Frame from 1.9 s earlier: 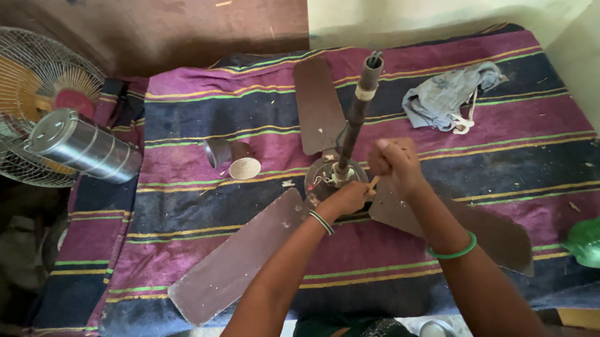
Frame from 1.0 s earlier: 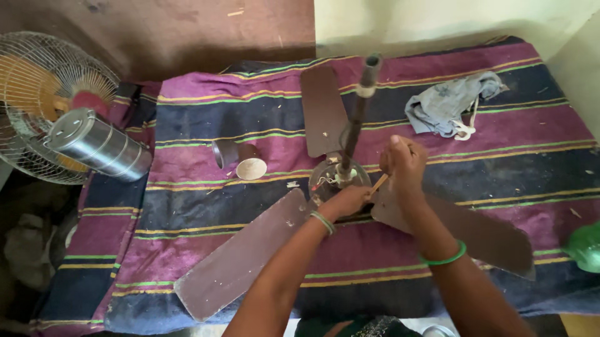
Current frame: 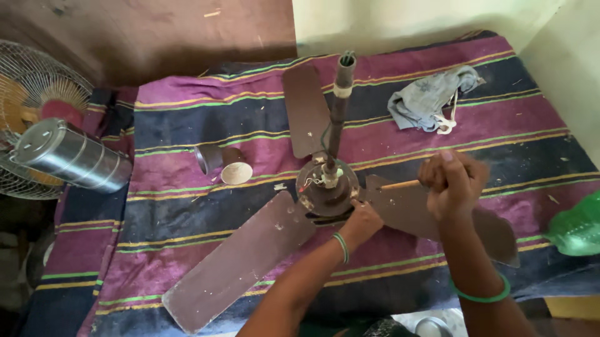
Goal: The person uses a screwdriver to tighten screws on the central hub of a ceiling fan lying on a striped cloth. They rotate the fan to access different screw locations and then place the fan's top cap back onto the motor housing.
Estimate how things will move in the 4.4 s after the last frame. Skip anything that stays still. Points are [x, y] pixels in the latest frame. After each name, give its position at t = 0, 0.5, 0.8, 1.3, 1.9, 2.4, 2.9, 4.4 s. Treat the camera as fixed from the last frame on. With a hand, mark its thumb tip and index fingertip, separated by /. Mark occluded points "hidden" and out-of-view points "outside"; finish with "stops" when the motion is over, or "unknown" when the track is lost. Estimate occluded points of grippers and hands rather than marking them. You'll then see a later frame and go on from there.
green-handled screwdriver: [408, 184] [400, 175] [384, 168] [373, 161] [370, 158] [371, 155] [369, 155] [363, 152]
left hand: [367, 215]/[364, 210] [368, 212]/[363, 210] [352, 192]/[356, 188] [347, 203]/[355, 188] [350, 200]/[353, 185] [349, 190]/[351, 187] [348, 200]/[352, 181] [348, 198]/[352, 181]
right hand: [448, 151]/[446, 180] [438, 147]/[440, 176] [405, 136]/[410, 153] [389, 131]/[395, 147] [388, 127]/[395, 144] [391, 120]/[398, 140] [386, 121]/[394, 139] [378, 115]/[389, 126]

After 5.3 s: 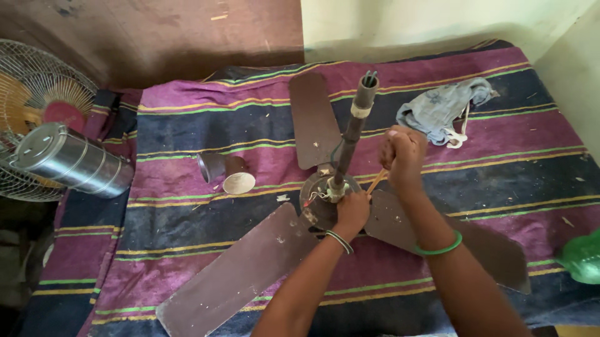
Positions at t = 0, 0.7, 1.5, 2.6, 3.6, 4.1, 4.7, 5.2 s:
green-handled screwdriver: [380, 177] [389, 189] [395, 183] [380, 191] [380, 190] [379, 183] [378, 186] [385, 179]
left hand: [370, 196]/[365, 200] [374, 194]/[369, 195] [377, 195]/[371, 197] [374, 197]/[371, 202] [377, 194]/[370, 195] [375, 193]/[369, 197] [379, 192]/[375, 189] [378, 188]/[374, 190]
right hand: [393, 133]/[398, 154] [411, 145]/[406, 167] [432, 126]/[431, 160] [382, 155]/[405, 175] [398, 139]/[391, 165] [376, 145]/[400, 162] [393, 133]/[385, 153] [396, 132]/[398, 155]

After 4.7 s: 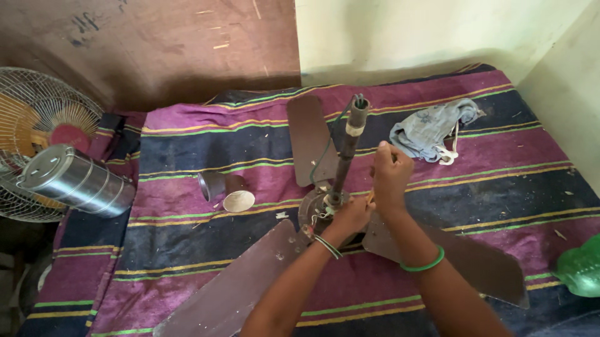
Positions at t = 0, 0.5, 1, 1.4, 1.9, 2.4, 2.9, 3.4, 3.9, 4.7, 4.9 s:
left hand: [373, 203]/[369, 201] [373, 200]/[369, 202] [374, 200]/[369, 201] [374, 201]/[370, 201] [355, 218]/[360, 200] [365, 210]/[363, 206] [374, 204]/[366, 210] [370, 205]/[363, 208] [370, 202]/[364, 205] [369, 208]/[367, 206] [365, 206]/[364, 204]
right hand: [383, 144]/[377, 163] [386, 143]/[389, 165] [380, 144]/[405, 164] [394, 131]/[401, 161] [387, 139]/[394, 164] [370, 155]/[387, 173] [396, 146]/[395, 165] [380, 144]/[381, 166] [373, 135]/[387, 163] [385, 147]/[383, 179] [361, 161]/[374, 181]

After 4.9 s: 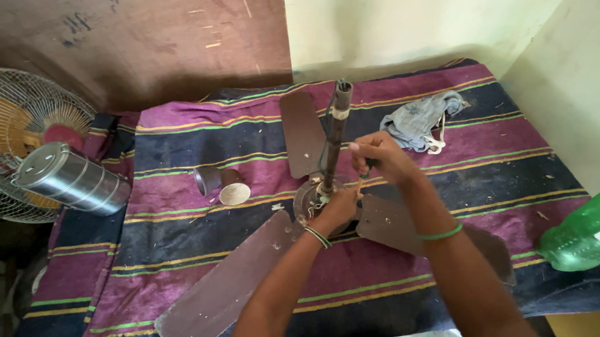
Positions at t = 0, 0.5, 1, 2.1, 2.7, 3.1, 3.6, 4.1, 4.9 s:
green-handled screwdriver: [361, 181] [369, 171] [370, 175] [366, 173] [367, 171] [362, 174] [364, 172] [369, 178] [368, 176]
right hand: [353, 146]/[366, 165] [378, 126]/[387, 146] [376, 139]/[381, 152] [378, 132]/[380, 149] [367, 135]/[371, 152] [358, 141]/[380, 155] [367, 133]/[378, 155] [387, 134]/[390, 155] [369, 135]/[386, 155]

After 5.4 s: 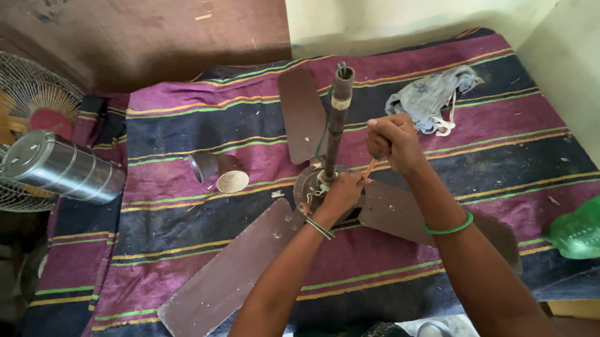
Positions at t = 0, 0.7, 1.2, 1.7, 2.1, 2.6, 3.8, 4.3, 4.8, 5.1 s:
green-handled screwdriver: [371, 166] [369, 163] [365, 160] [370, 157] [371, 160] [422, 192] [397, 270] [400, 285] [396, 284] [392, 250]
left hand: [370, 179]/[363, 180] [369, 177]/[364, 177] [366, 176]/[359, 178] [366, 178]/[364, 178] [369, 179]/[365, 177] [329, 192]/[322, 188] [320, 195]/[320, 175] [302, 154]/[296, 153] [307, 159]/[303, 158] [318, 198]/[317, 178]
right hand: [374, 121]/[390, 144] [373, 119]/[389, 140] [365, 122]/[386, 136] [381, 115]/[390, 138] [382, 114]/[388, 138] [460, 157]/[462, 174] [431, 233]/[430, 244] [420, 231]/[423, 247] [418, 231]/[415, 244] [431, 213]/[421, 222]

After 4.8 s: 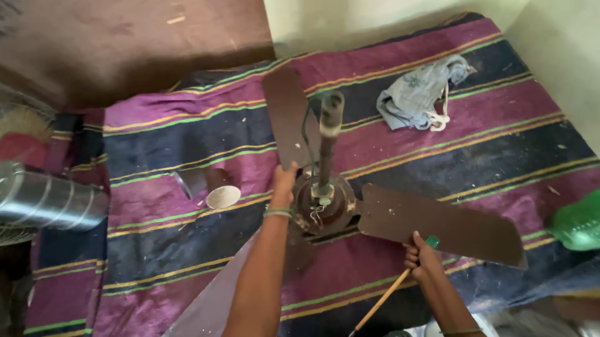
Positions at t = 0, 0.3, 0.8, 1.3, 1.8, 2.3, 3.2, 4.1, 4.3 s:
brown three-blade ceiling fan: [323, 200] [318, 203] [319, 209] [315, 216] [314, 209] stops
green-handled screwdriver: [396, 285] [390, 250] [381, 227] [376, 262] [394, 276] [384, 268] [283, 234] [234, 219] hidden
left hand: [296, 161]/[292, 160] [310, 204]/[308, 182] [323, 185]/[317, 175] [319, 191]/[312, 177] [284, 251]/[278, 234] [270, 251]/[263, 233] [222, 196]/[213, 173] [211, 213]/[196, 181] [222, 217]/[210, 184]
right hand: [414, 229]/[413, 242] [427, 211]/[417, 220] [419, 166]/[407, 170] [415, 222]/[410, 225] [417, 231]/[416, 239] [419, 227]/[411, 239] [321, 212]/[309, 224] [246, 186]/[252, 187] [224, 205]/[241, 180]

